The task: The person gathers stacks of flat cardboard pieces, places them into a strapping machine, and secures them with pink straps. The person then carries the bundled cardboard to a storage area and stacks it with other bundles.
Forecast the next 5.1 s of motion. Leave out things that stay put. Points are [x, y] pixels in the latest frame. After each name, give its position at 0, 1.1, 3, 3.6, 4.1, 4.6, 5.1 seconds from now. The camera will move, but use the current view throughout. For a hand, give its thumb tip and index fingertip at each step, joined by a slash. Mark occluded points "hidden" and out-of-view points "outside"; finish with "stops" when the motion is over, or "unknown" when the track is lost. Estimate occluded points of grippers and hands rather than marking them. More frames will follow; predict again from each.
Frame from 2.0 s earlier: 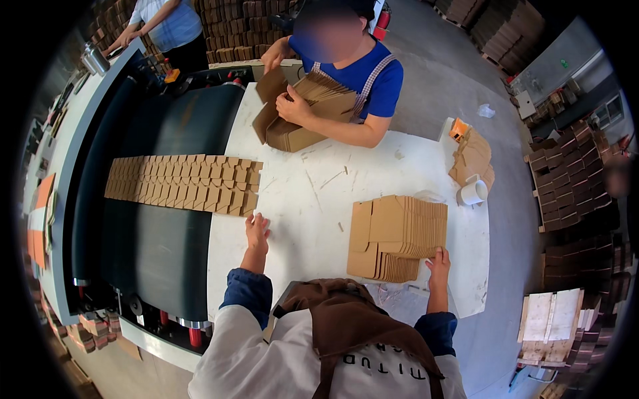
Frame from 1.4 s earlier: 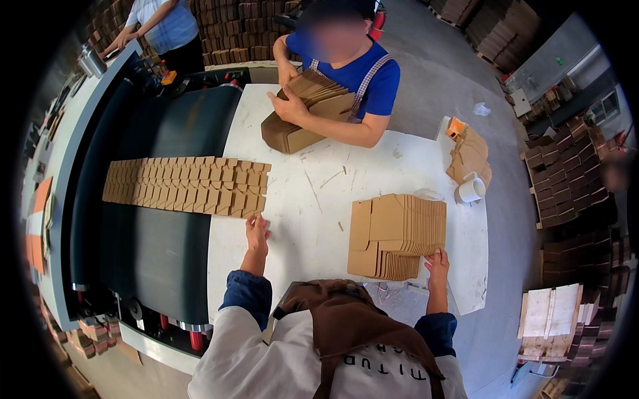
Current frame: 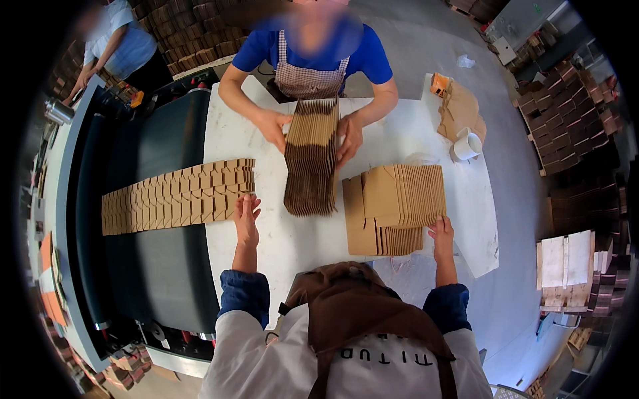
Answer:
stack of flat cardboard pieces: [394, 207] [372, 216] [418, 339] outside [358, 397] outside outside
left hand: [246, 197]/[249, 195] [354, 136]/[355, 147] [393, 351]/[408, 338] outside outside outside outside
right hand: [440, 216]/[435, 216] [431, 218]/[427, 221] [422, 392]/[425, 380] outside outside outside outside

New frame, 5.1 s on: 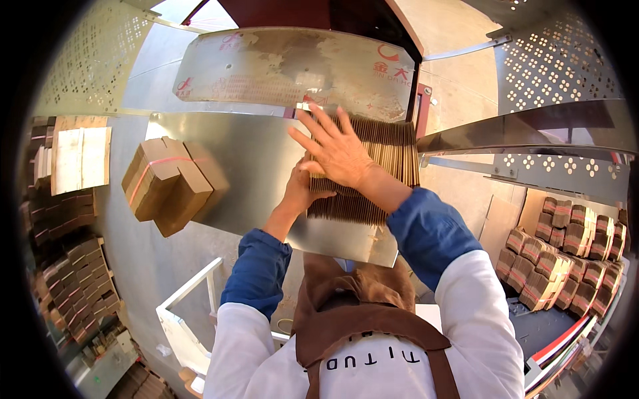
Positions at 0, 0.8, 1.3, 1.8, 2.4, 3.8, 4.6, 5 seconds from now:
stack of flat cardboard pieces: [364, 168] [366, 170] [364, 169] [367, 152] [375, 130] [376, 122] stops
left hand: [333, 195]/[312, 149] [334, 194]/[314, 154] [333, 197]/[312, 156] [333, 177]/[314, 134] [340, 154]/[322, 121] [345, 147]/[327, 113] stops
right hand: [300, 167]/[295, 121] [396, 214]/[416, 201] [379, 217]/[398, 205] [381, 199]/[396, 194] [389, 183]/[405, 172] [391, 179]/[403, 171] [383, 179]/[401, 168] [385, 180]/[403, 167]

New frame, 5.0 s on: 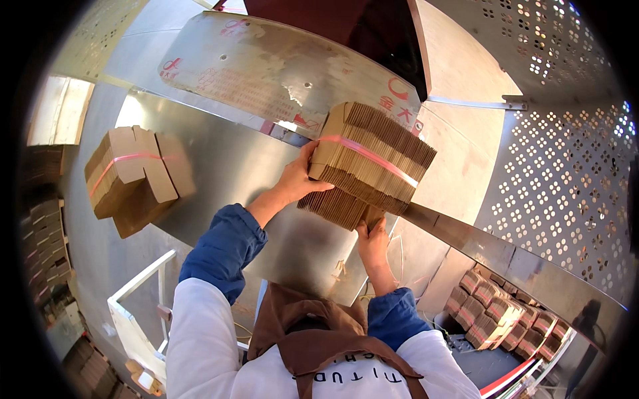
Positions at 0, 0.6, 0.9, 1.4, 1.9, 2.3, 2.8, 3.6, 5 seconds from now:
stack of flat cardboard pieces: [369, 165] [360, 174] [294, 210] [274, 221] [341, 226] [331, 238] [331, 238] [331, 238] [320, 220]
cardboard bundle with pink strap: [131, 178] [131, 178] [131, 178] [131, 178] [131, 178] [131, 178] [142, 176] [190, 200] [219, 183]
left hand: [331, 186]/[317, 142] [321, 193]/[309, 153] [245, 214]/[248, 200] [241, 208]/[251, 201] [315, 201]/[318, 201] [144, 190]/[131, 168] [109, 181]/[129, 167] [162, 182]/[164, 164] [173, 148]/[191, 145]
right hand: [360, 223]/[381, 212] [361, 229]/[381, 219] [329, 256]/[368, 225] [320, 256]/[337, 240] [380, 274]/[387, 269] [324, 245]/[331, 216] [164, 132]/[175, 137] [287, 218]/[310, 192] [347, 260]/[364, 244]

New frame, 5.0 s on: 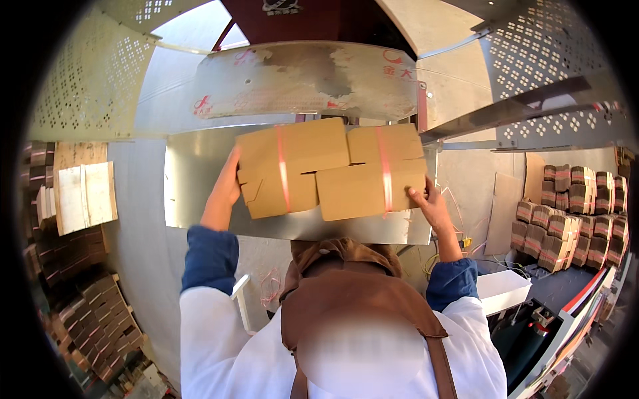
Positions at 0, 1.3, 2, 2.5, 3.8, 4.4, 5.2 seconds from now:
stack of flat cardboard pieces: [377, 175] [401, 112] [404, 111] [405, 109] [411, 103] [409, 100] [399, 149]
cardboard bundle with pink strap: [290, 168] [315, 105] [327, 104] [327, 102] [320, 106] [327, 105] [326, 202]
left hand: [242, 151]/[254, 150] [287, 110]/[288, 113] [278, 101]/[295, 109] [283, 101]/[295, 106] [281, 103]/[291, 106] [285, 101]/[295, 106] [309, 202]/[284, 173]
right hand: [411, 189]/[419, 179] [420, 129]/[432, 113] [366, 122]/[366, 102] [367, 122]/[364, 104] [363, 122]/[360, 104] [363, 120]/[365, 113] [402, 185]/[411, 169]

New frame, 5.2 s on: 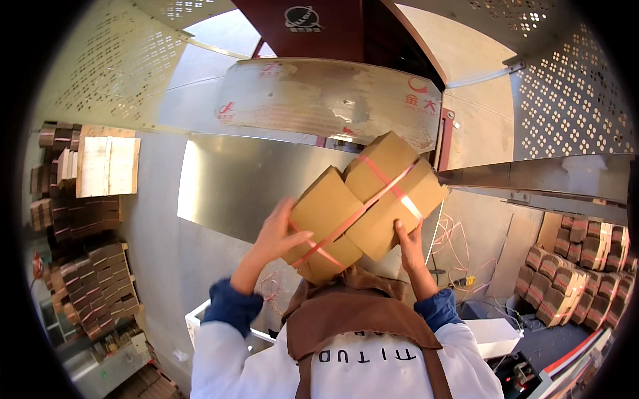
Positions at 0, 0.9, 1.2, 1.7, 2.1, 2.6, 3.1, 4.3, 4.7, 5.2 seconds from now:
stack of flat cardboard pieces: [393, 192] [177, 178] [171, 177] [180, 173] stops
cardboard bundle with pink strap: [323, 225] [188, 226] [181, 229] [193, 229] stops
left hand: [302, 226]/[285, 194] [182, 212]/[191, 205] [165, 229]/[159, 230] [296, 359]/[300, 370] [328, 375]/[340, 377] [349, 380]/[358, 379] [353, 379]/[360, 377] unknown
right hand: [399, 223]/[413, 207] [226, 159]/[235, 155] [210, 148]/[225, 145] [279, 196]/[287, 200] [232, 268]/[239, 262] [253, 339]/[255, 336] [252, 335]/[256, 332] [267, 330]/[269, 327] [271, 319]/[273, 314] [255, 322]/[257, 319]

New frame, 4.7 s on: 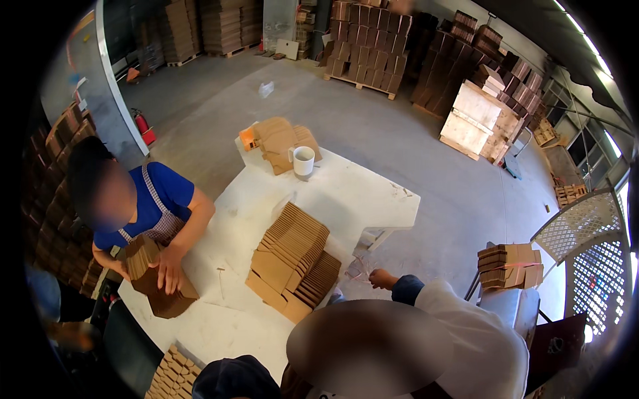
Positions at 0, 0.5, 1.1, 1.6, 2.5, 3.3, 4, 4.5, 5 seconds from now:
stack of flat cardboard pieces: [293, 261] [293, 261] [298, 277] [289, 291] [447, 306] [450, 373] [472, 374] outside [467, 397]
right hand: [369, 279]/[369, 281] [373, 262]/[372, 263] [325, 213]/[317, 223] [318, 258]/[312, 249] [485, 316]/[476, 310] [470, 394]/outside outside outside outside

